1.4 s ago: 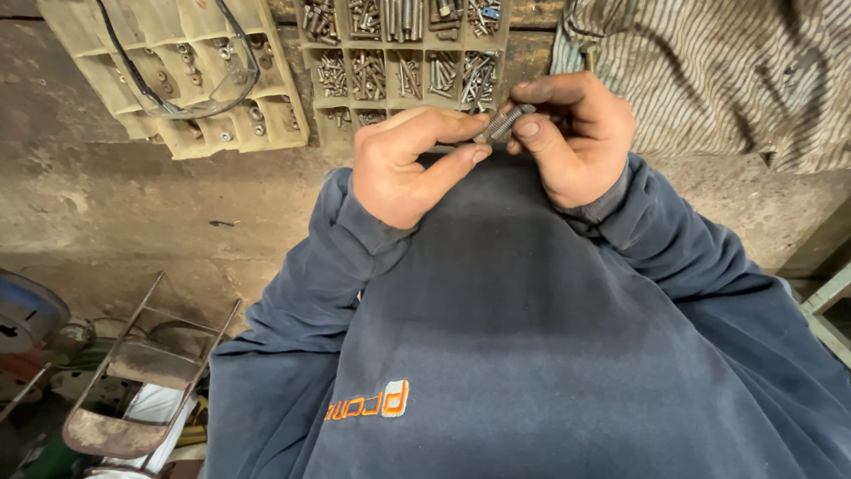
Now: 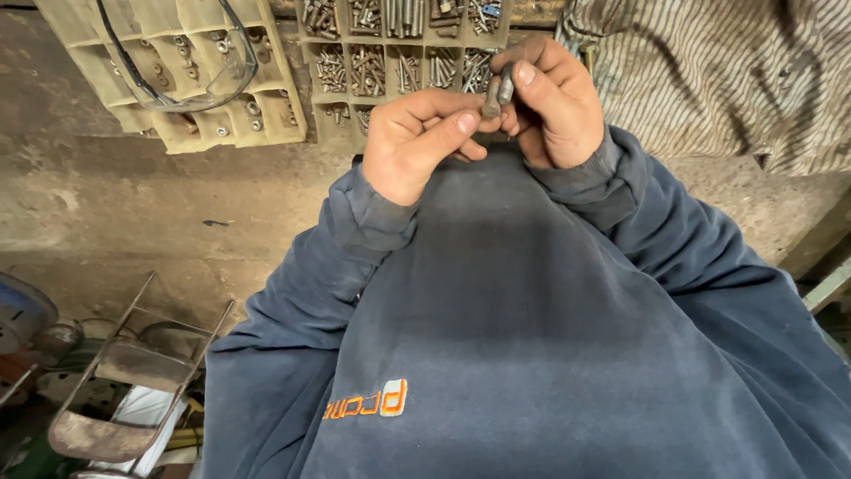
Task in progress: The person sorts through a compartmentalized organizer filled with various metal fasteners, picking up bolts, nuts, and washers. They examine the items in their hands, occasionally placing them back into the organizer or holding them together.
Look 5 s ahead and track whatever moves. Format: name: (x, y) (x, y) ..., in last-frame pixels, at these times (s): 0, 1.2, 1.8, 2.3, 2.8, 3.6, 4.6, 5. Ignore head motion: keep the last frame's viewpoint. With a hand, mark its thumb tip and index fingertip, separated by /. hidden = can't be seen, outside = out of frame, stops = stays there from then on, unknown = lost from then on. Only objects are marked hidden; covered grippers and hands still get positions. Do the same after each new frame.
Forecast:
dark steel hex bolt: (507, 84) (546, 89) (621, 65) (671, 47) (733, 25) (553, 116) (523, 187) (525, 189)
short brownish bolt: (492, 97) (488, 117) hidden hidden hidden hidden hidden hidden
dull steel bolt: hidden hidden hidden hidden hidden (480, 119) (512, 179) (512, 183)
left hand: (464, 116)/(482, 102) (480, 137)/(481, 112) (476, 119)/(473, 113) (430, 78)/(419, 79) outside (459, 110)/(467, 81) (501, 165)/(513, 145) (503, 166)/(510, 149)
right hand: (529, 67)/(504, 66) (564, 77)/(544, 70) (633, 69)/(623, 86) outside (744, 24)/outside (545, 145)/(580, 121) (509, 215)/(546, 196) (510, 218)/(548, 196)

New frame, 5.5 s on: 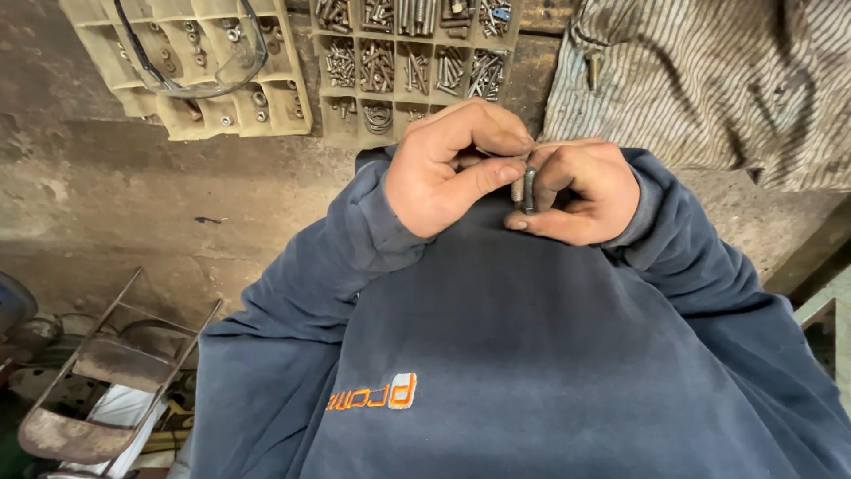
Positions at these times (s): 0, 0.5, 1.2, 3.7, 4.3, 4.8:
dark steel hex bolt: (529, 190) (542, 190) (536, 194) (549, 114) (529, 140) (563, 107)
left hand: (513, 167)/(512, 151) (524, 168)/(521, 150) (516, 168)/(515, 151) outside (482, 148)/(493, 131) (438, 35)/(436, 25)
right hand: (516, 220)/(553, 200) (535, 225)/(569, 200) (528, 230)/(557, 200) (543, 125)/(568, 105) (542, 142)/(558, 123) (574, 113)/(589, 96)

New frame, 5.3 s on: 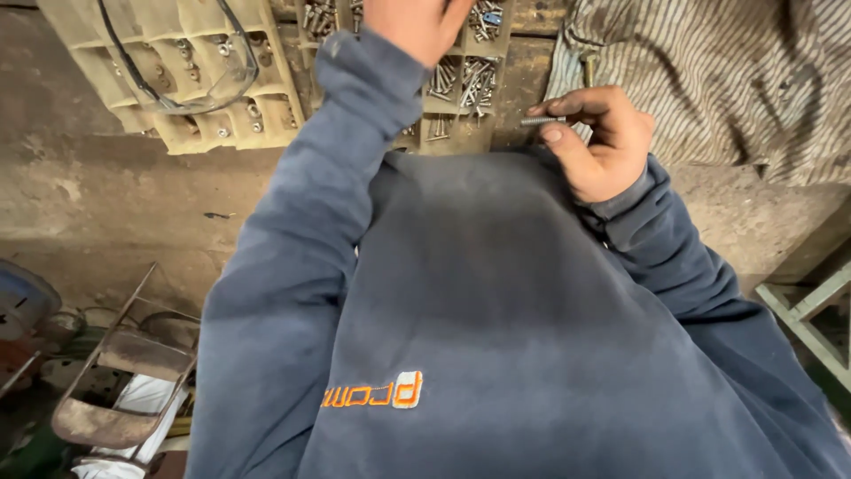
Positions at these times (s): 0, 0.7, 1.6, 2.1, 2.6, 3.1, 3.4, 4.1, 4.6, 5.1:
dark steel hex bolt: (543, 120) (522, 110) (490, 134) (506, 128) (506, 124) (509, 134) (506, 138) (515, 143) stops
yellowish hex bolt: hidden hidden hidden hidden hidden (455, 133) (476, 145) (486, 158) stops
right hand: (550, 122)/(566, 110) (517, 124)/(538, 103) (484, 152)/(497, 129) (496, 142)/(512, 118) (496, 139)/(510, 113) (519, 130)/(519, 113) (518, 134)/(518, 118) (523, 139)/(522, 120) (523, 137)/(521, 119) (522, 131)/(521, 115)

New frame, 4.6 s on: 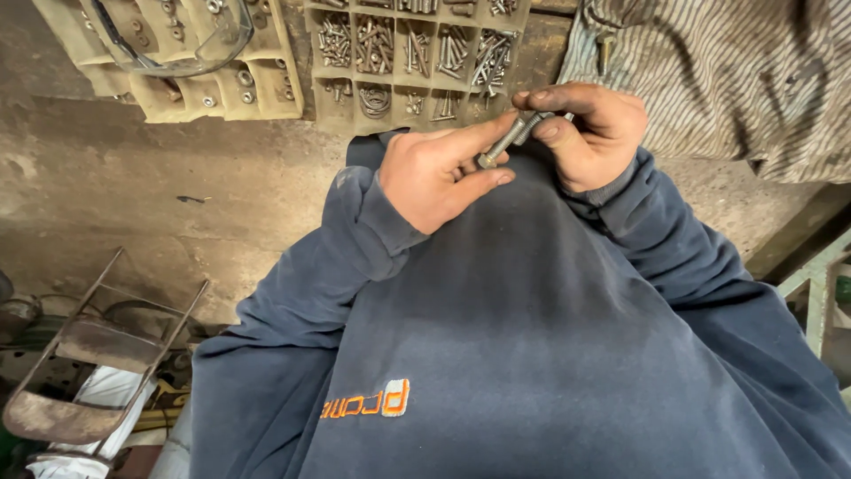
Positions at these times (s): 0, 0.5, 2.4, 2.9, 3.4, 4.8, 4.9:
dark steel hex bolt: (529, 128) (529, 123) (523, 98) (527, 97) (560, 106) (541, 166) (539, 166)
yellowish hex bolt: (503, 142) (499, 140) hidden hidden hidden (490, 220) (488, 218)
left hand: (503, 178)/(509, 111) (500, 176)/(503, 109) (340, 50)/(326, 51) unknown
right hand: (542, 120)/(539, 102) (541, 114)/(538, 98) (531, 98)/(539, 74) (533, 100)/(543, 79) (569, 113)/(576, 94) (554, 160)/(559, 136) (552, 160)/(557, 137)

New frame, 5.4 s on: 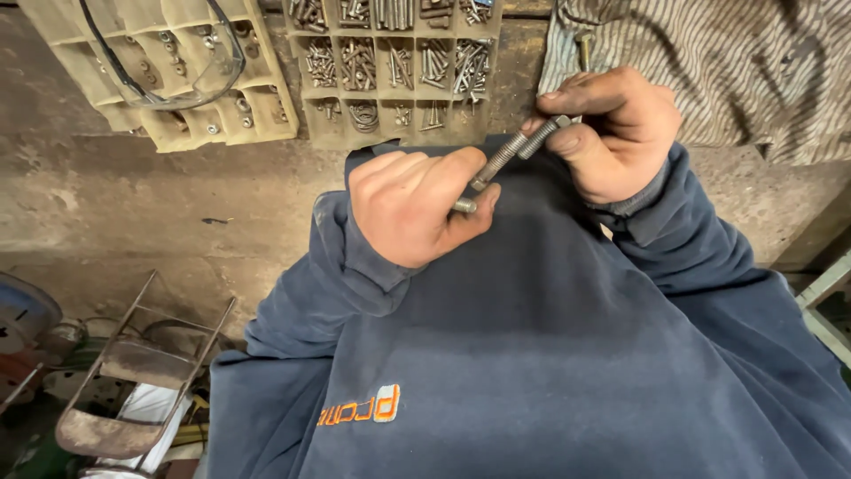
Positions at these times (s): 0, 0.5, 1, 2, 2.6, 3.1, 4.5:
dark steel hex bolt: (543, 136) (546, 139) (549, 131) (558, 116) (554, 117) (553, 114) (501, 96)
yellowish hex bolt: (463, 205) (486, 219) (495, 221) (501, 215) (504, 217) (505, 218) hidden
long threaded steel bolt: (499, 160) (512, 159) (513, 152) (516, 143) (516, 142) (513, 139) hidden
left hand: (491, 190)/(473, 160) (498, 186)/(484, 161) (494, 177)/(482, 163) (493, 168)/(484, 160) (477, 170)/(482, 162) (486, 171)/(481, 164) unknown
right hand: (559, 129)/(562, 104) (559, 132)/(561, 110) (563, 131)/(571, 100) (577, 126)/(585, 84) (572, 126)/(585, 83) (572, 123)/(583, 80) (492, 111)/(515, 85)

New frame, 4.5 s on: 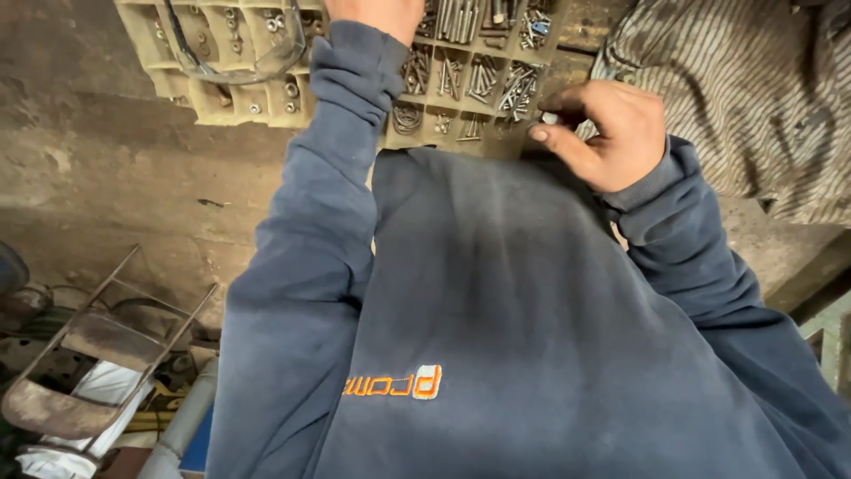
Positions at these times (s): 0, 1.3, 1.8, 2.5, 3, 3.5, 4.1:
dark steel hex bolt: (548, 118) (554, 105) (557, 101) (548, 129) (527, 205) (525, 202) (520, 197)
yellowish hex bolt: hidden hidden hidden (432, 130) (468, 186) (476, 198) (473, 202)
brass-toned hex bolt: hidden hidden hidden (464, 159) (494, 215) (502, 223) (501, 226)
right hand: (537, 132)/(563, 111) (543, 115)/(566, 99) (545, 114)/(570, 97) (555, 130)/(570, 114) (536, 205)/(545, 186) (534, 197)/(541, 183) (527, 192)/(531, 178)

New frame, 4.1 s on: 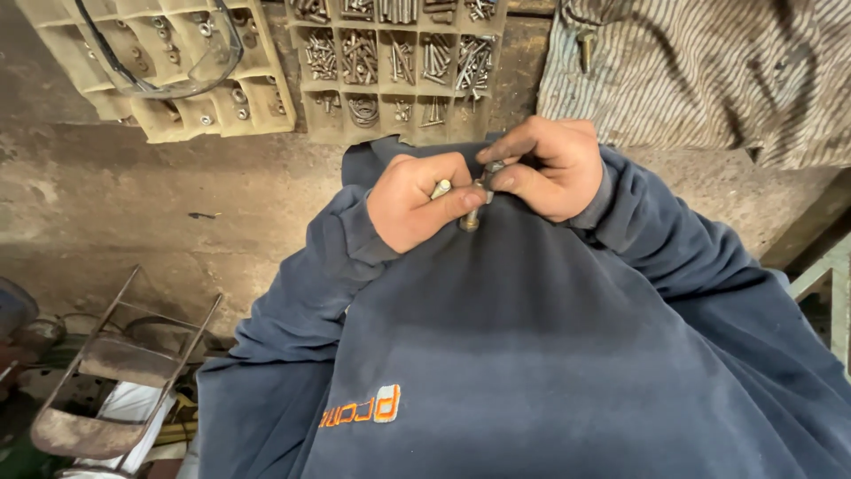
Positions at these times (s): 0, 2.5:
right hand: (497, 172)/(499, 156) (532, 96)/(536, 83)

